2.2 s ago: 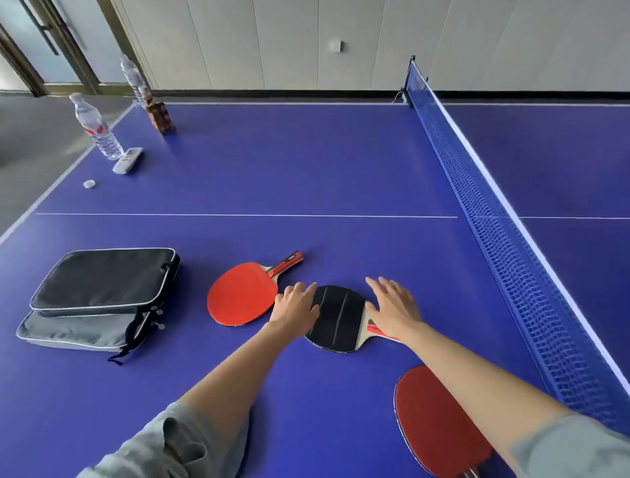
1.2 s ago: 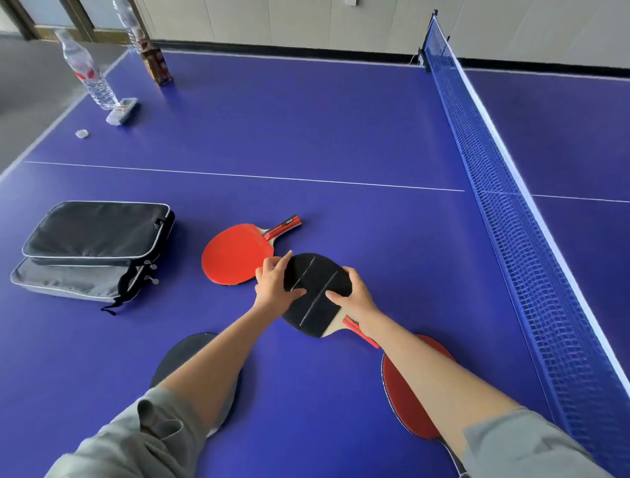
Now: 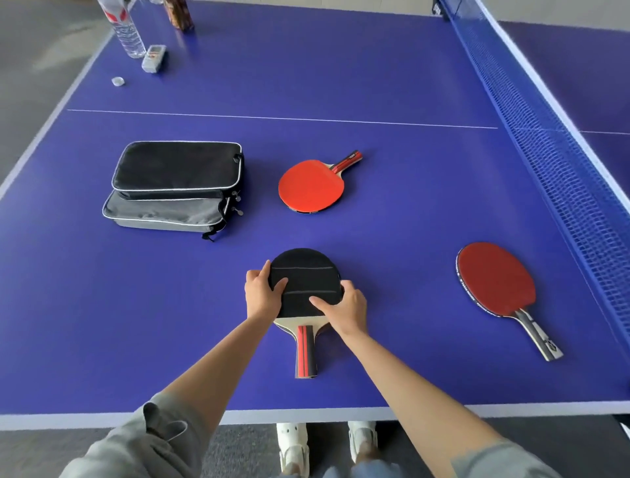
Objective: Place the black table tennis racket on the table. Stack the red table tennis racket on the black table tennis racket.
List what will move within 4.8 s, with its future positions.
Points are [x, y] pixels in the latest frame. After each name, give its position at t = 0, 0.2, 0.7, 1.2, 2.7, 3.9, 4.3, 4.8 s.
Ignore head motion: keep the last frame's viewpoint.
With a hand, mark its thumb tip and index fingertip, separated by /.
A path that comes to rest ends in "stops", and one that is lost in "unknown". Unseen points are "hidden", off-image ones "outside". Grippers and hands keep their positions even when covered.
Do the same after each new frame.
black racket with red-striped handle: [304, 293] [305, 293] [305, 292] [336, 267] [345, 263] stops
bright red racket with red handle: [313, 185] [313, 185] [313, 185] [313, 185] [334, 192] [499, 216] [498, 210] [470, 213]
dark red racket with gray handle: [497, 283] [497, 283] [497, 283] [497, 283] [497, 283] [507, 284] [503, 286] [456, 272]
left hand: [283, 277]/[266, 259] [283, 278]/[266, 262] [282, 279]/[270, 271] [313, 255]/[303, 248] [325, 185]/[308, 170] [488, 284]/[455, 258] [488, 287]/[454, 264] [438, 266]/[418, 237]
right hand: [312, 296]/[337, 284] [319, 297]/[342, 283] [320, 293]/[342, 278] [354, 265]/[372, 253] [340, 183]/[346, 171] [516, 215]/[527, 219] [515, 209]/[526, 213] [483, 212]/[495, 218]

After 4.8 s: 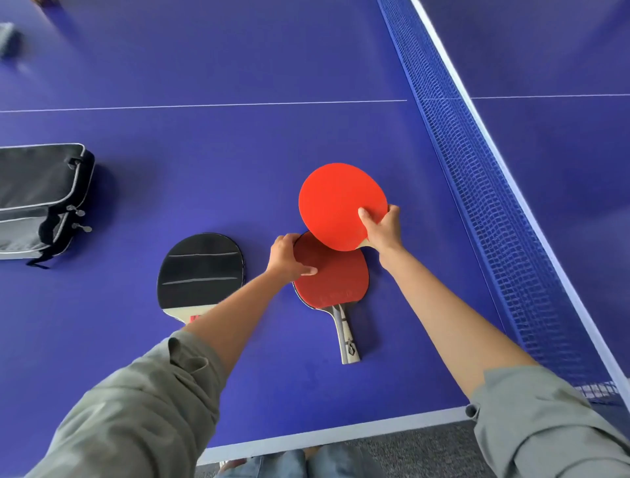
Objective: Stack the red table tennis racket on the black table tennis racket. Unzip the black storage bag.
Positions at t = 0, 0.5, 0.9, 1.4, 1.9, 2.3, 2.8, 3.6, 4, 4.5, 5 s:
bright red racket with red handle: [344, 208] [325, 233] [310, 262] [313, 267] [313, 265] [305, 263] [306, 261] stops
dark red racket with gray handle: [333, 276] [306, 280] [292, 297] [305, 304] [318, 311] [294, 304] [299, 300] [290, 274] stops
black zippered storage bag: [37, 178] [37, 178] [37, 178] [37, 178] [37, 178] [37, 178] [37, 178] [37, 178] [37, 178] [53, 186] [48, 194]
left hand: [316, 271]/[298, 237] [290, 262]/[281, 237] [281, 253]/[274, 239] [283, 267]/[272, 248] [285, 270]/[279, 256] [270, 261]/[260, 246] [270, 271]/[260, 253] [188, 256]/[178, 236] [9, 223]/[8, 200] outside outside
right hand: [358, 206]/[376, 210] [340, 236]/[357, 241] [322, 267]/[345, 268] [323, 272]/[348, 272] [338, 260]/[350, 250] [324, 263]/[344, 253] [328, 263]/[346, 248] [209, 248]/[217, 224] [81, 211]/[90, 184] [43, 180]/[59, 157] [34, 190]/[49, 169]

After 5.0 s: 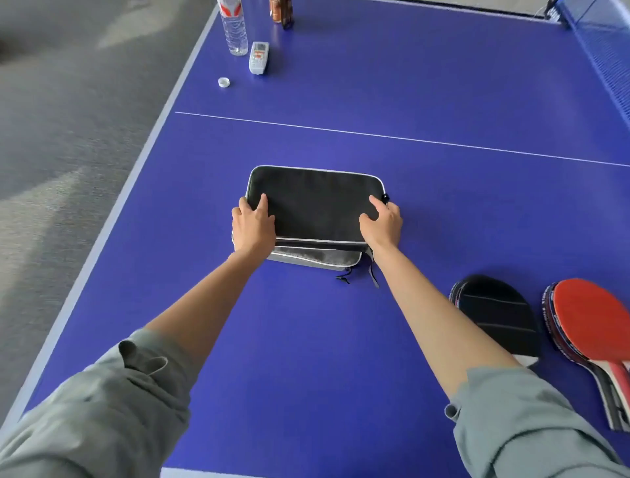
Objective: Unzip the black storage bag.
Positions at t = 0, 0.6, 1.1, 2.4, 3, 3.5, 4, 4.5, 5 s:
black zippered storage bag: [316, 207] [334, 335] [324, 346] [321, 346] [319, 347] [312, 350] [306, 356] [311, 345] [297, 349]
left hand: [268, 213]/[260, 194] [301, 365]/[283, 336] [366, 394]/[358, 346] [381, 399]/[367, 352] [375, 400]/[366, 357] [357, 379]/[356, 346] [370, 384]/[364, 348] [371, 378]/[366, 338] [379, 401]/[362, 388]
right hand: [367, 214]/[372, 195] [409, 370]/[403, 342] [425, 395]/[414, 363] [399, 414]/[410, 393] [419, 399]/[414, 399] [408, 405]/[406, 406] [406, 390]/[404, 391] [411, 368]/[411, 374] [394, 394]/[389, 389]

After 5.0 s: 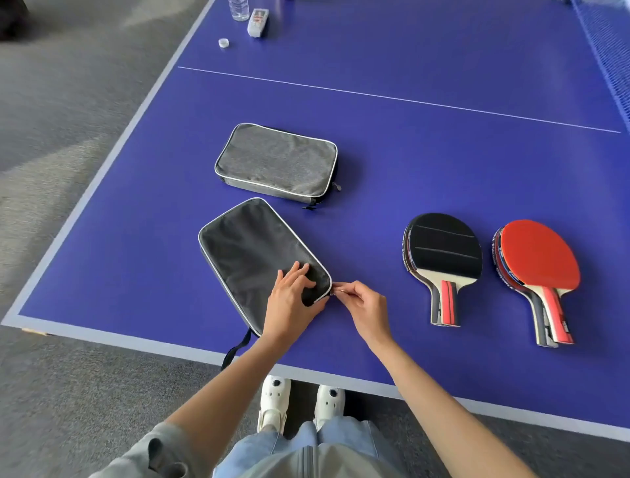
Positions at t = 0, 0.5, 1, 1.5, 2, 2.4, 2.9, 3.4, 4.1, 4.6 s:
black zippered storage bag: [264, 264] [254, 263] [280, 254] [287, 266] [284, 267] [276, 278] [272, 279] [274, 276] [276, 268] [263, 256]
left hand: [324, 297]/[311, 288] [301, 306]/[295, 307] [309, 306]/[293, 268] [311, 294]/[308, 280] [307, 294]/[303, 264] [345, 274]/[339, 259] [335, 283]/[335, 275] [337, 277]/[337, 268] [293, 181]/[280, 194] [291, 165]/[285, 170]
right hand: [338, 293]/[335, 290] [320, 270]/[320, 275] [334, 272]/[333, 276] [336, 283]/[335, 288] [358, 239]/[361, 247] [355, 280]/[355, 279] [352, 253]/[351, 257] [349, 237]/[346, 238] [355, 249]/[353, 233] [331, 227]/[338, 211]

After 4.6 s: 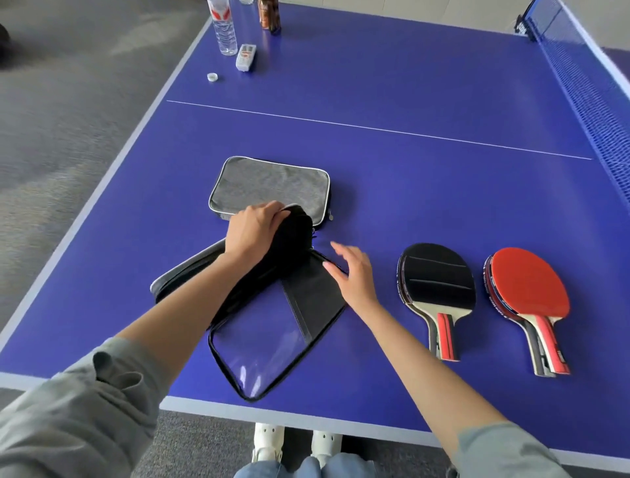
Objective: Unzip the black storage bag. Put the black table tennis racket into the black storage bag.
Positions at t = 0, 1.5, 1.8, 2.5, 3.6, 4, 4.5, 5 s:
black racket with red-striped handle: [438, 285] [438, 285] [438, 285] [438, 285] [434, 282] [418, 262] [337, 284] [339, 287]
black racket with gray handle: [425, 317] [425, 317] [425, 317] [425, 317] [422, 316] [401, 299] [327, 323] [326, 326]
black zippered storage bag: [258, 299] [286, 303] [286, 306] stops
left hand: [285, 206]/[279, 210] [312, 318]/[304, 283] [305, 324]/[306, 290] [310, 310]/[313, 281] [414, 286]/[403, 267] [396, 265]/[386, 238] [313, 291]/[303, 266] [312, 293]/[304, 270]
right hand: [326, 264]/[332, 246] [389, 296]/[382, 303] [386, 324]/[384, 312] [335, 314]/[342, 288] [441, 289]/[473, 278] [428, 273]/[458, 260] [353, 291]/[377, 269] [355, 299]/[379, 278]

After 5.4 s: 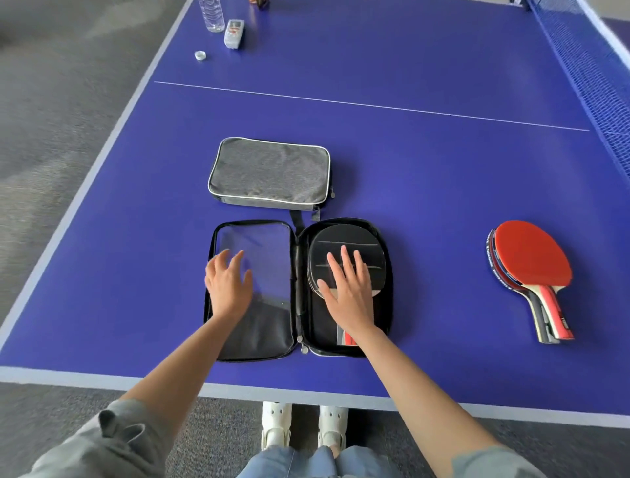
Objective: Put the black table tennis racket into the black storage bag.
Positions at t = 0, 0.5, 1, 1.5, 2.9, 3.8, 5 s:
black racket with red-striped handle: [346, 264] [347, 264] [366, 269] hidden [354, 263] hidden hidden
black zippered storage bag: [298, 290] [299, 289] [338, 288] [352, 286] [352, 287] [355, 301] [339, 285]
left hand: [248, 271]/[239, 251] [220, 269]/[223, 265] [306, 243]/[319, 227] [360, 282]/[364, 263] [302, 339]/[305, 337] [267, 304]/[269, 309] [256, 277]/[258, 280]
right hand: [321, 279]/[331, 253] [321, 280]/[331, 255] [325, 235]/[314, 230] [383, 270]/[384, 262] [347, 283]/[339, 261] [317, 303]/[314, 278] [311, 277]/[311, 248]

